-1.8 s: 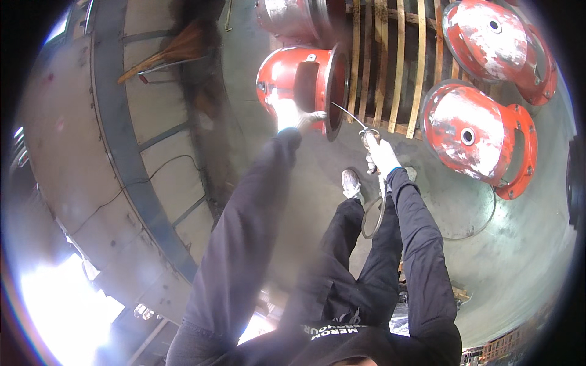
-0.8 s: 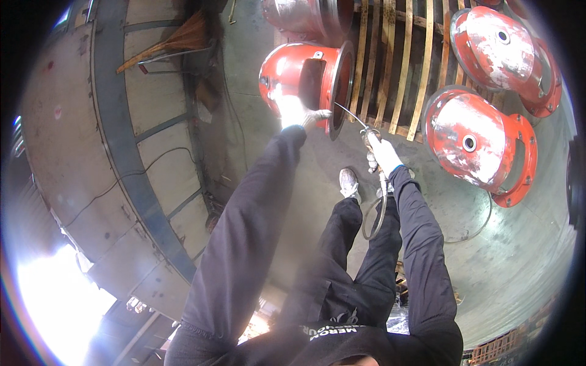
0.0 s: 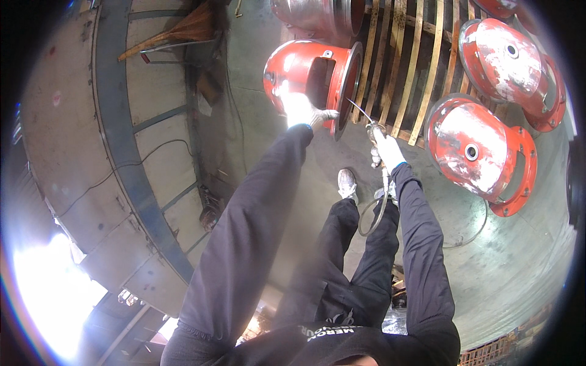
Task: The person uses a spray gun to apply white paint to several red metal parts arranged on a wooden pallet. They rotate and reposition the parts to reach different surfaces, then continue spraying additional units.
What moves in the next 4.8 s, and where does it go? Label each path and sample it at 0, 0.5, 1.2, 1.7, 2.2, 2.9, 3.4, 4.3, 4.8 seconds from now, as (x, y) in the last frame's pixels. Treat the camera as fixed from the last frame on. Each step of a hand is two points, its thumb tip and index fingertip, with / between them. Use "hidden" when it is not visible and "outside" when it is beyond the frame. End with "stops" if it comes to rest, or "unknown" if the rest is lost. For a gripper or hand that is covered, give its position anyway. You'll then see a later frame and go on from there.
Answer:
spray gun with long nozzle: (376, 133) (383, 127) (380, 125) (381, 123) stops
right hand: (375, 128)/(374, 142) (379, 120)/(378, 135) (378, 121)/(378, 135) (377, 119)/(377, 133) (380, 120)/(380, 135) (379, 117)/(380, 132) stops

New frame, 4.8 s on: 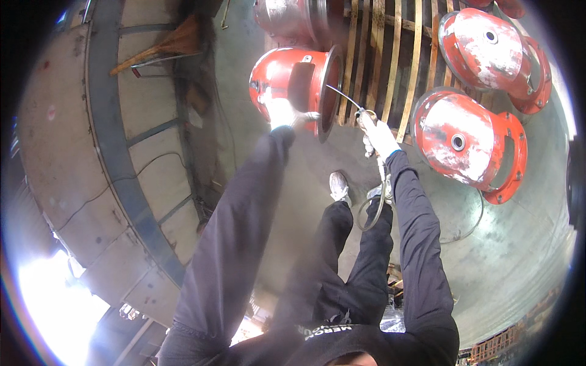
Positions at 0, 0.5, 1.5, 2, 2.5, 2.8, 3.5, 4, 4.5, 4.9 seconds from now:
spray gun with long nozzle: (366, 120) (365, 126) (366, 125) (365, 127) (364, 135) (361, 138) (361, 138) (376, 125) (385, 111) (410, 110)
right hand: (363, 115)/(364, 129) (360, 123)/(361, 134) (362, 118)/(364, 134) (361, 124)/(362, 137) (361, 131)/(361, 145) (358, 134)/(356, 150) (357, 135)/(356, 146) (367, 122)/(372, 127) (384, 113)/(392, 113) (407, 108)/(402, 119)

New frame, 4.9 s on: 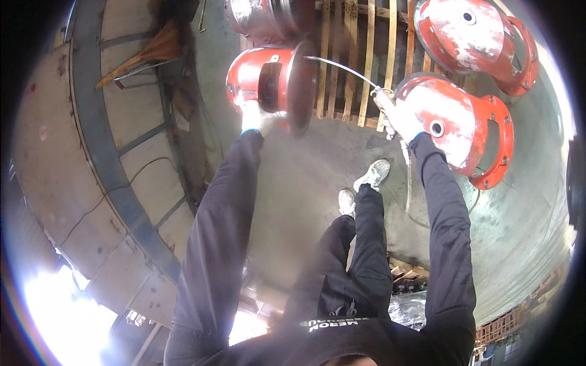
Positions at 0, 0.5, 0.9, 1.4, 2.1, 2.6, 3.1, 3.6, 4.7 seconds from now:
spray gun with long nozzle: (384, 99) (371, 137) (373, 106) (355, 110) (342, 122) (334, 117) (386, 72) (390, 71) (375, 93)
left hand: (287, 113)/(269, 102) (285, 113)/(269, 108) (284, 113)/(270, 106) (286, 113)/(270, 106) (287, 116)/(270, 110) (290, 118)/(259, 103) (285, 108)/(251, 98) (290, 103)/(253, 91) (291, 100)/(260, 94)
right hand: (380, 98)/(377, 108) (366, 134)/(371, 134) (367, 103)/(375, 109) (350, 110)/(353, 123) (340, 120)/(344, 131) (326, 114)/(333, 119) (378, 71)/(390, 74) (379, 77)/(391, 79) (367, 91)/(370, 97)

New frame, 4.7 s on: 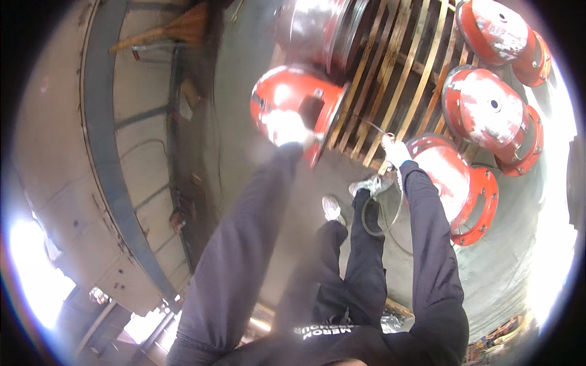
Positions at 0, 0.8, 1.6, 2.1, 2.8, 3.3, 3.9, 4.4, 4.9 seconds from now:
spray gun with long nozzle: (389, 143) (321, 178) (394, 192) (410, 110) (425, 139) (410, 111) (401, 98) (382, 83) (355, 77)
left hand: (319, 135)/(289, 118) (289, 257)/(287, 249) (297, 231)/(299, 228) (310, 181)/(310, 170) (325, 85)/(304, 57) (328, 30)/(307, 11) (317, 30)/(300, 11) (320, 26)/(309, 15) (315, 26)/(306, 15)
right hand: (384, 139)/(383, 144) (318, 186)/(321, 176) (373, 210)/(391, 191) (414, 111)/(431, 104) (417, 140)/(411, 152) (415, 106)/(410, 112) (402, 97)/(392, 101) (385, 80)/(374, 91) (359, 71)/(352, 78)

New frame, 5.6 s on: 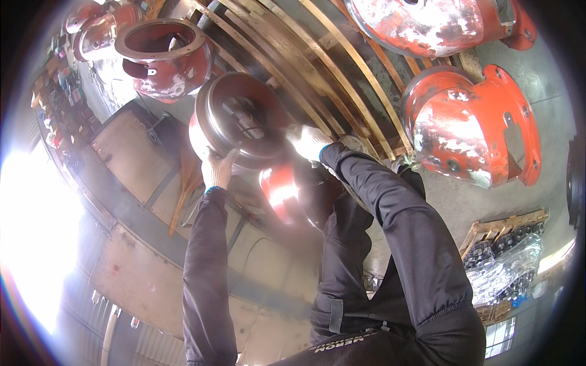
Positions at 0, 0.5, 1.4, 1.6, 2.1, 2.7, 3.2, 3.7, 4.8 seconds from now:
spray gun with long nozzle: (293, 134) (287, 124) (282, 121) (280, 118) (277, 121) (269, 115) (273, 127) (272, 127) (279, 139)
right hand: (286, 133)/(293, 137) (281, 125)/(287, 128) (275, 121)/(282, 122) (272, 118)/(280, 119) (272, 121)/(279, 126) (264, 118)/(271, 125) (269, 127)/(277, 132) (268, 130)/(275, 135) (273, 143)/(283, 145)

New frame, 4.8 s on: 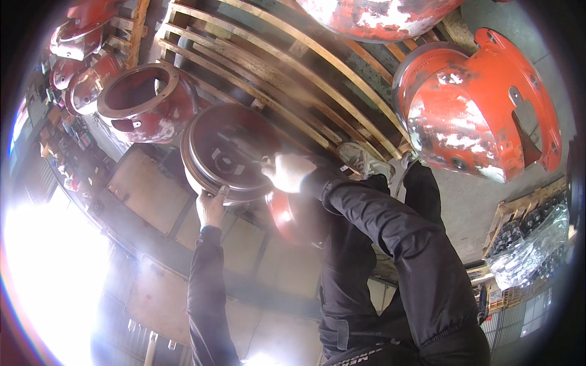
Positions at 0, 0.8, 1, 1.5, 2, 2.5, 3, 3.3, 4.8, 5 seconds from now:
spray gun with long nozzle: (268, 165) (277, 168) (275, 167) (280, 165) (282, 156) (282, 157) (278, 138) (280, 151) (304, 194) (310, 238)
dull red-grey metal housing: (230, 154) (230, 154) (230, 154) (232, 154) (232, 153) (232, 151) (231, 151) (229, 153) (230, 166) (230, 166)
left hand: (225, 187)/(217, 186) (224, 187)/(218, 186) (225, 187)/(217, 185) (226, 186)/(217, 186) (224, 185)/(217, 184) (225, 184)/(216, 183) (226, 185)/(217, 185) (225, 188)/(217, 187) (343, 243)/(325, 239) (372, 251)/(362, 248)
right hand: (262, 171)/(275, 169) (274, 172)/(281, 172) (272, 171)/(278, 171) (276, 168)/(284, 167) (276, 161)/(284, 157) (277, 160)/(281, 155) (270, 149)/(275, 143) (279, 155)/(283, 154) (320, 223)/(309, 181) (311, 243)/(305, 230)

